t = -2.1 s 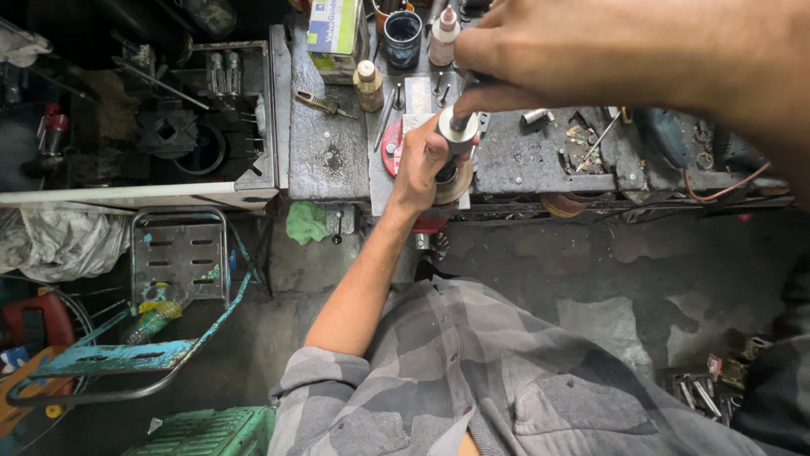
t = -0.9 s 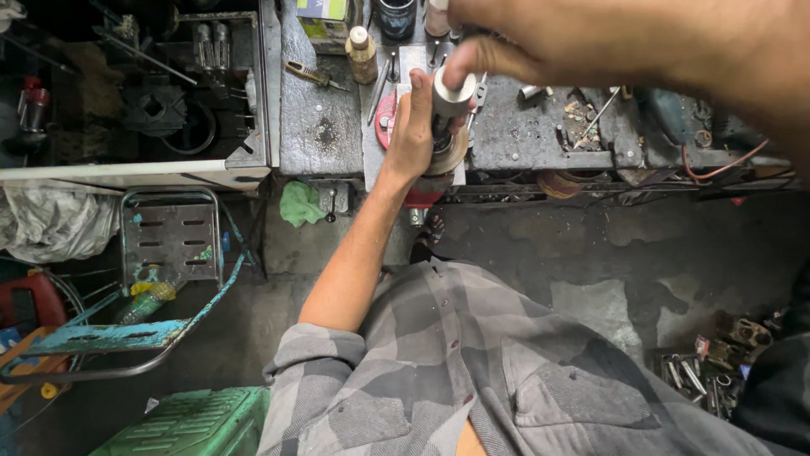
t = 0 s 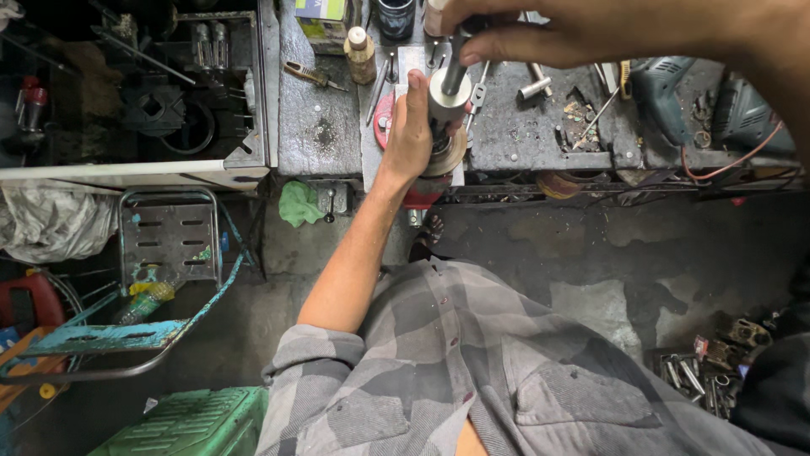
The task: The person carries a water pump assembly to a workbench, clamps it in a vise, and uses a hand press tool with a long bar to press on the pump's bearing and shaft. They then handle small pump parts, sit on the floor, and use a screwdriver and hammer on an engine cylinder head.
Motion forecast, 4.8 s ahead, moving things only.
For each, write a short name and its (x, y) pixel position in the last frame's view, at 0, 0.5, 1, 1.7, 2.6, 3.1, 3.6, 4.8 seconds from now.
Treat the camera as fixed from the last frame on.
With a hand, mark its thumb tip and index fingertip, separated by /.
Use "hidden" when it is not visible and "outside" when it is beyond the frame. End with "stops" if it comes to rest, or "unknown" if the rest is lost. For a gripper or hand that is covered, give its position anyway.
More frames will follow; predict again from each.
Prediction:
steel press tool with threaded screw: (454, 76) (454, 84) (457, 83) (461, 67) (465, 61) hidden hidden (452, 93)
left hand: (408, 75)/(466, 106) (409, 76)/(466, 106) (410, 77)/(469, 106) (412, 80)/(461, 106) (407, 95)/(450, 111) (409, 97)/(446, 99) (407, 93)/(443, 103) (418, 86)/(459, 103)
right hand: (482, 81)/(458, 36) (441, 74)/(462, 15) (471, 70)/(517, 29) outside/(419, 20) (504, 15)/(452, 81) (472, 26)/(418, 80) (426, 12)/(412, 15) (541, 19)/(460, 44)

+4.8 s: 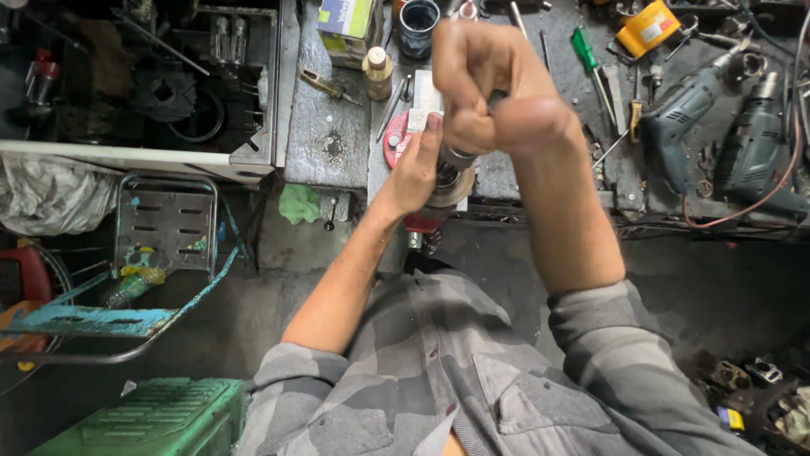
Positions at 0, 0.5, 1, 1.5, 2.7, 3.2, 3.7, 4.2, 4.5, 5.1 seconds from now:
steel press tool with threaded screw: (463, 152) (471, 144) (467, 147) (470, 155) (482, 141) (472, 142) (476, 165) (467, 164) (479, 126) (485, 118)
left hand: (430, 119)/(468, 136) (431, 118)/(465, 133) (427, 123)/(471, 146) (424, 119)/(464, 130) (420, 82)/(480, 103) (427, 102)/(471, 111) (437, 131)/(462, 128) (472, 154)/(456, 133) (473, 159)/(451, 142) (367, 155)/(349, 100)
right hand: (556, 103)/(476, 102) (463, 84)/(448, 99) (545, 86)/(468, 125) (444, 56)/(470, 104) (449, 33)/(435, 63) outside/(472, 34) (483, 69)/(516, 96) outside/(450, 74) (500, 33)/(486, 57) (540, 107)/(565, 105)

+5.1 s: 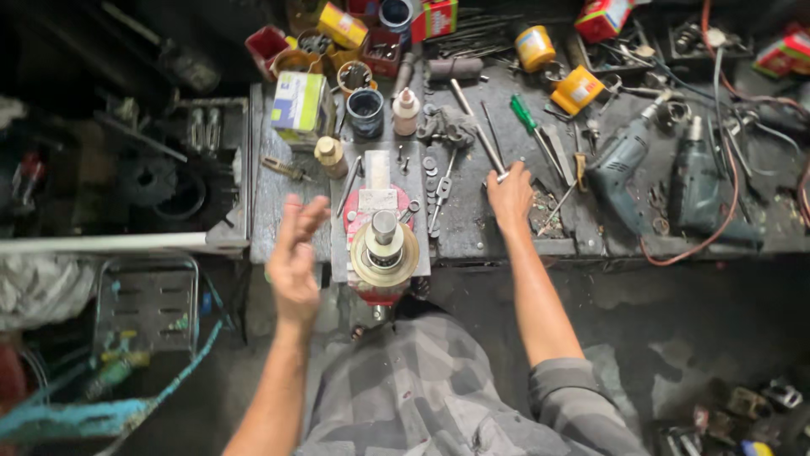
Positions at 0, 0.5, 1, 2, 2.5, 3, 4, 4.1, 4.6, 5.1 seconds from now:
long steel sliding T-bar wrench: (478, 129) (496, 95) (180, 153) (247, 251) (257, 286) (282, 309) (304, 176) (295, 169) (323, 134) (340, 110)
left hand: (309, 247)/(290, 196) (258, 265)/(215, 237) (278, 268)/(244, 227) (173, 361)/(117, 323) (139, 425)/(2, 443) outside (188, 367)/(188, 309) (174, 348)/(180, 293) (279, 271)/(260, 227) (322, 173)/(291, 223)
right hand: (490, 167)/(512, 163) (532, 127)/(527, 140) (442, 194)/(467, 170) (379, 200)/(393, 169) (369, 211)/(377, 178) (366, 199)/(352, 170) (439, 51)/(425, 41) (439, 46)/(433, 47) (436, 51)/(427, 43) (443, 118)/(453, 65)

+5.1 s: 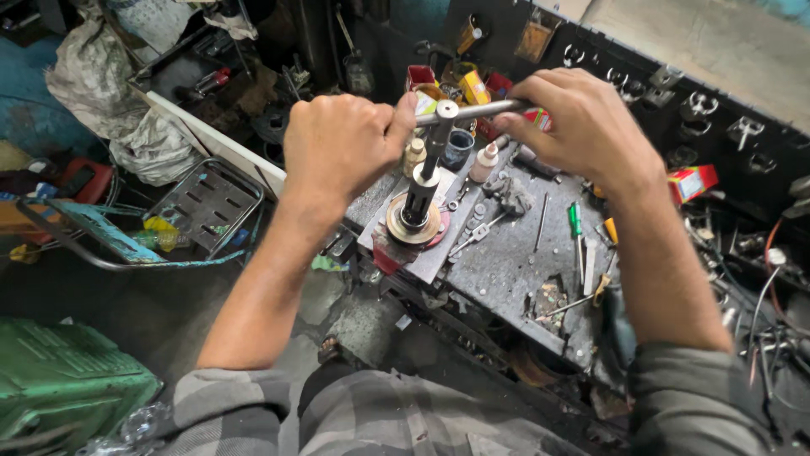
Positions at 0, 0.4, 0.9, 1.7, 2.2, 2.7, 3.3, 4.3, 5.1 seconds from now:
long steel sliding T-bar wrench: (443, 114) (444, 124) (448, 133) (460, 139) hidden hidden (455, 133) stops
metal vise handle: (377, 277) (377, 277) (377, 277) (377, 277) (377, 277) (377, 277) (377, 277) (361, 275) (338, 259)
left hand: (417, 99)/(379, 130) (417, 130)/(362, 136) (416, 123)/(358, 111) (428, 89)/(424, 97) (318, 24)/outside (328, 297)/(318, 254) (386, 307)/(396, 316) (378, 323)/(392, 325) (357, 283)/(379, 296)
right hand: (501, 126)/(523, 103) (474, 143)/(524, 135) (472, 175)/(523, 182) (467, 183)/(511, 184) (503, 274)/(529, 286) (364, 402)/(362, 397) (385, 336)/(395, 328) (389, 282)/(399, 272) (376, 265)/(371, 253)

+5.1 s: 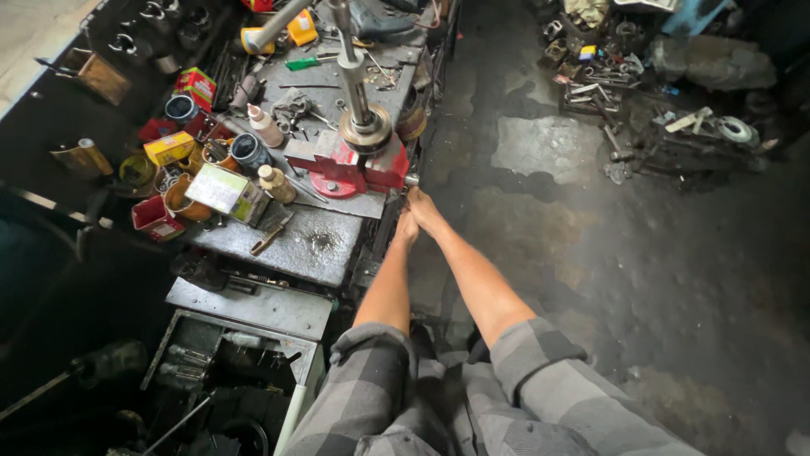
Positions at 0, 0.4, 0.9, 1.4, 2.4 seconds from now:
long steel sliding T-bar wrench: (294, 10) (294, 10) (294, 10) (294, 10) outside
metal vise handle: (410, 191) (409, 191) (411, 172) stops
left hand: (421, 182)/(421, 171) (424, 197)/(431, 203) (374, 224)/(366, 209) outside outside/(236, 20)
right hand: (402, 163)/(388, 185) (397, 175)/(393, 191) (438, 126)/(430, 123) outside outside

